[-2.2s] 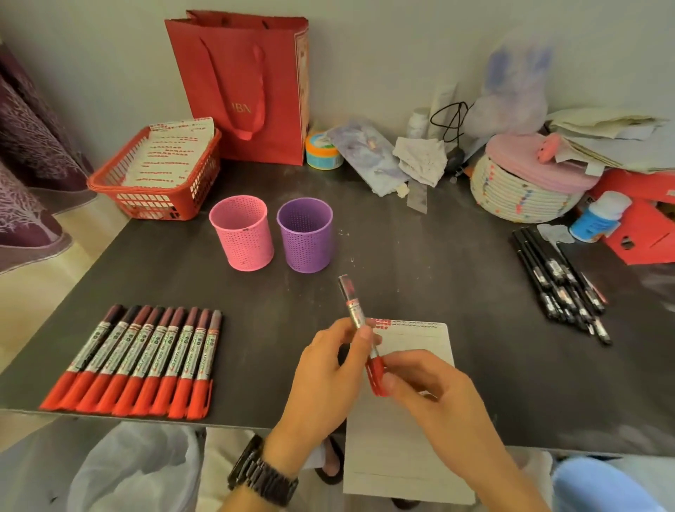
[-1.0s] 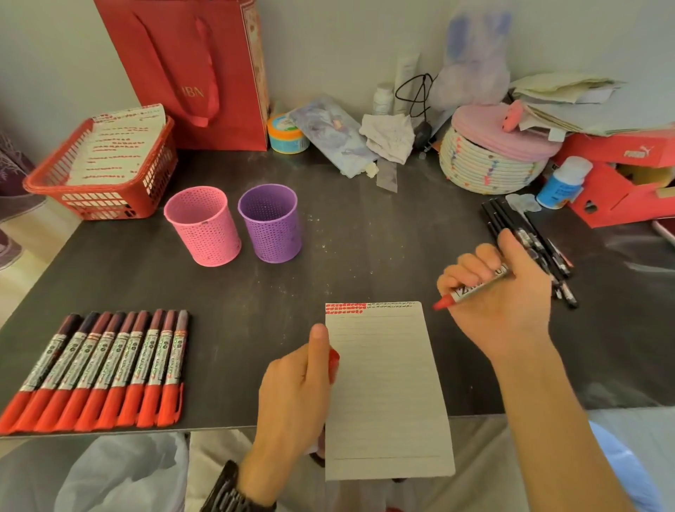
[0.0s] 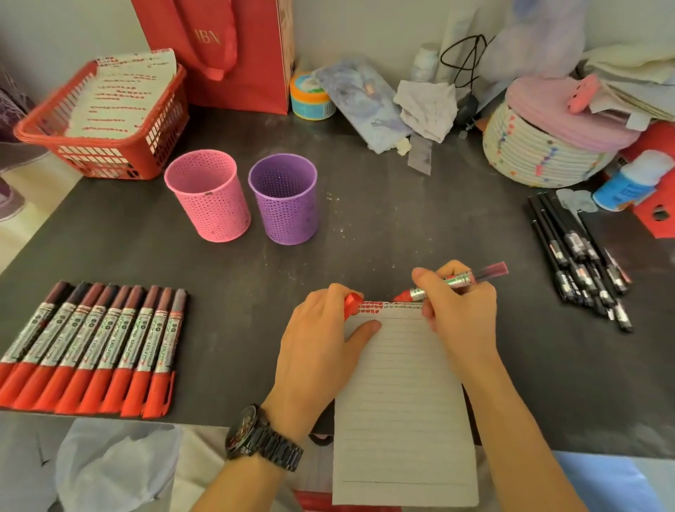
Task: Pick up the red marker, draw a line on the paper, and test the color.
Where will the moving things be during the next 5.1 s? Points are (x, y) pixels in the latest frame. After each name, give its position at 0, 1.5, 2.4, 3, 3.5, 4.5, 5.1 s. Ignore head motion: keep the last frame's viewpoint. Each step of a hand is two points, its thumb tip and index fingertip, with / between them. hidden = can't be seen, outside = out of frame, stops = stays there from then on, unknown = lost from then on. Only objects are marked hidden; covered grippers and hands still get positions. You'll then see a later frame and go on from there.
red marker: (454, 283) (434, 292) (439, 290) (451, 279) (444, 286) (368, 356) outside
left hand: (379, 321)/(360, 298) (379, 319)/(362, 301) (377, 319)/(362, 304) (345, 292)/(356, 287) (358, 302)/(361, 289) (283, 269)/(308, 248) (309, 322)/(284, 388)
right hand: (419, 271)/(430, 296) (403, 277)/(410, 299) (410, 277)/(415, 297) (439, 270)/(432, 275) (432, 278)/(428, 287) (365, 369)/(356, 328) (343, 492)/(354, 469)

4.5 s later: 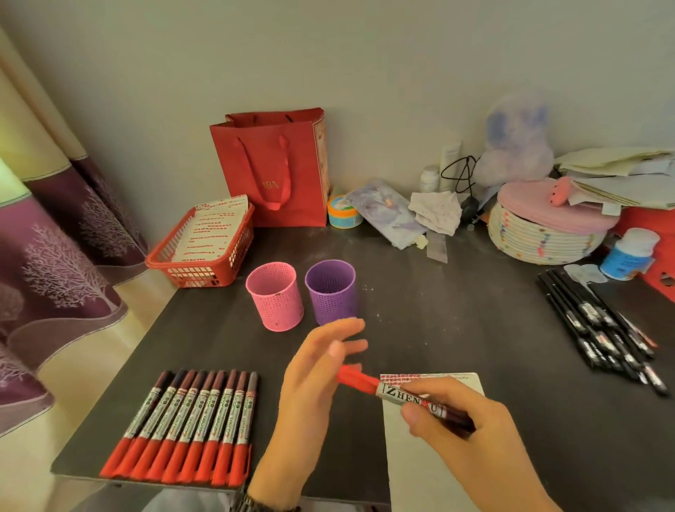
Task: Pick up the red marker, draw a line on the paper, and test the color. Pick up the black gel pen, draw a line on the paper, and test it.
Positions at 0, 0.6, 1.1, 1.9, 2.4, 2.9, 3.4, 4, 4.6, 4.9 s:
red marker: (406, 399) (422, 507) (403, 460) (121, 415) (132, 416) (137, 401) (135, 404) stops
black gel pen: hidden hidden hidden hidden hidden hidden hidden hidden (481, 332) (391, 391)
left hand: (343, 343)/(357, 329) (363, 383)/(348, 435) (379, 428)/(397, 434) (94, 436)/(105, 429) (101, 438)/(116, 429) (172, 405)/(167, 394) (389, 384)/(380, 350) (398, 395)/(393, 365) (399, 396)/(393, 364) (407, 400)/(413, 401)
right hand: (407, 418)/(397, 388) outside/(408, 503) (402, 473)/(405, 442) (268, 435)/(281, 375) (271, 436)/(283, 377) (271, 440)/(280, 379) (472, 371)/(464, 349) (568, 325)/(591, 316) (501, 352)/(501, 358) (411, 442)/(408, 431)

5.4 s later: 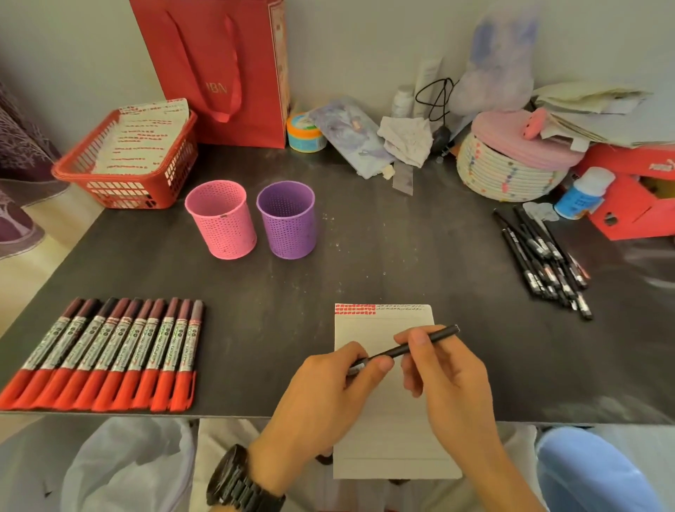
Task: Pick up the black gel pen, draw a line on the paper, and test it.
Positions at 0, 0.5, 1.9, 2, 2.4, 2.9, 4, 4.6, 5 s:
black gel pen: (403, 349) (409, 346) (424, 292) (424, 293) (425, 292) (425, 293) (439, 284) (424, 306) (419, 302)
left hand: (391, 364)/(369, 380) (405, 376)/(366, 395) (363, 325)/(351, 306) (364, 325)/(349, 307) (364, 326)/(351, 306) (364, 327)/(351, 306) (350, 299)/(353, 306) (347, 308)/(353, 286) (350, 314)/(353, 298)
right hand: (416, 334)/(396, 341) (400, 323)/(383, 349) (391, 284)/(400, 300) (391, 284)/(400, 300) (392, 283)/(398, 299) (393, 284)/(400, 300) (419, 275)/(411, 270) (410, 299)/(408, 303) (411, 295)/(404, 297)

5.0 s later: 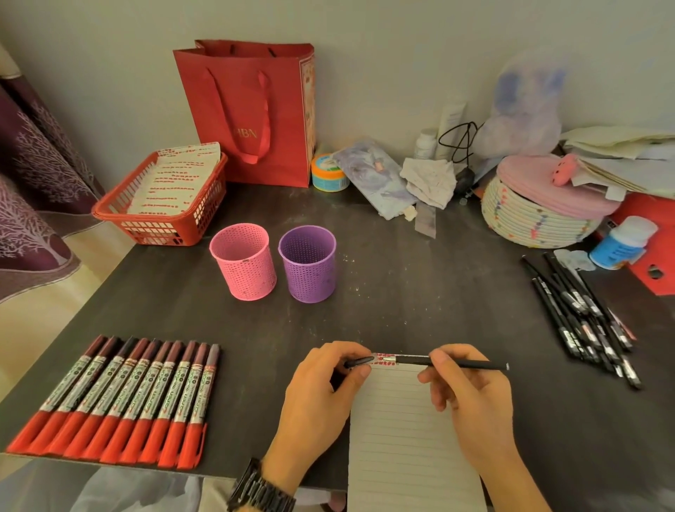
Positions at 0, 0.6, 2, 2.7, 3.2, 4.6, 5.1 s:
black gel pen: (443, 361) (419, 368) (556, 412) (557, 421) stops
black gel pen: hidden hidden hidden hidden hidden (422, 385) (478, 356)
left hand: (369, 371)/(372, 353) (374, 377)/(378, 353) (381, 387)/(373, 358) (378, 386)/(370, 353) (378, 380)/(369, 341) (390, 395)/(364, 417) (397, 389)/(372, 371)
right hand: (435, 354)/(427, 356) (417, 364)/(408, 361) (534, 409)/(536, 392) (553, 391)/(563, 382) (564, 297)/(580, 288) (399, 391)/(393, 394) (456, 356)/(451, 362)

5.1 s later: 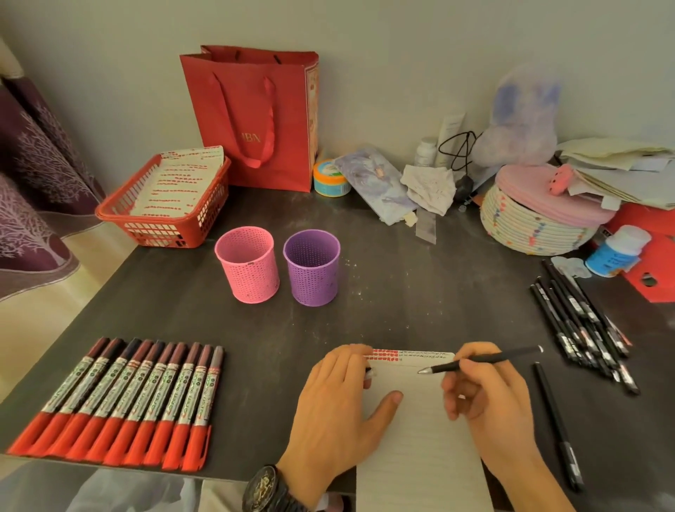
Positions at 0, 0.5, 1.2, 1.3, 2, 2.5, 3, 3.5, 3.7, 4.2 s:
black gel pen: (481, 360) (472, 346) (476, 342) (476, 340) (463, 342) (460, 356) (494, 380) (483, 412) (481, 411) (462, 387)
left hand: (402, 392)/(376, 374) (396, 399)/(374, 374) (401, 395)/(375, 350) (401, 395)/(374, 350) (400, 395)/(374, 353) (401, 396)/(376, 354) (400, 396)/(374, 367) (366, 365)/(372, 367) (376, 374)/(380, 362) (381, 378)/(385, 357)
right hand: (458, 360)/(455, 365) (427, 325)/(435, 346) (427, 330)/(434, 353) (427, 331)/(435, 354) (425, 332)/(433, 354) (426, 333)/(432, 354) (444, 318)/(446, 342) (450, 342)/(444, 347) (445, 360)/(436, 371) (435, 361)/(426, 368)

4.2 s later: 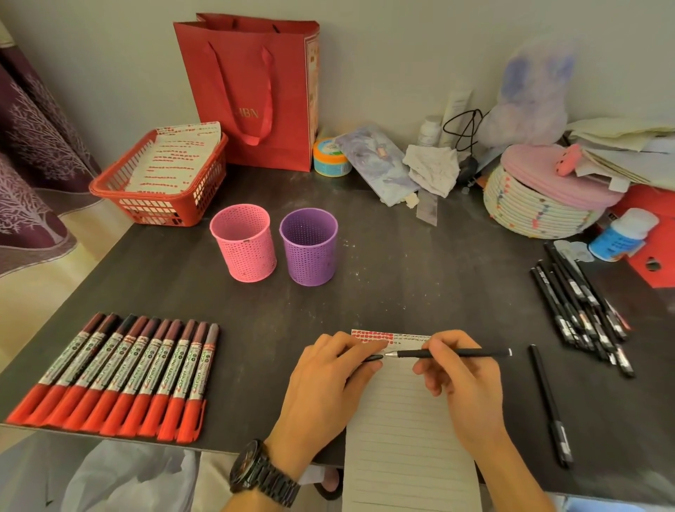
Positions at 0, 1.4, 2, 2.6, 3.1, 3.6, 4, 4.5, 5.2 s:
black gel pen: (447, 353) (449, 362) outside outside outside stops
black gel pen: hidden hidden hidden hidden hidden hidden (484, 287) (408, 351) (415, 364)
left hand: (375, 357)/(381, 336) (387, 371)/(386, 340) (382, 371)/(372, 337) (385, 370)/(374, 333) (386, 364)/(378, 325) (434, 375)/(425, 334) (393, 375)/(385, 332) (394, 375)/(388, 357) (400, 379)/(380, 367)
right hand: (431, 340)/(421, 348) (395, 348)/(393, 345) (576, 393)/(588, 396) (553, 382)/(559, 382) (553, 295)/(564, 294) (595, 313)/(614, 319) (488, 278)/(492, 280) (414, 355)/(408, 347) (411, 363)/(400, 353)

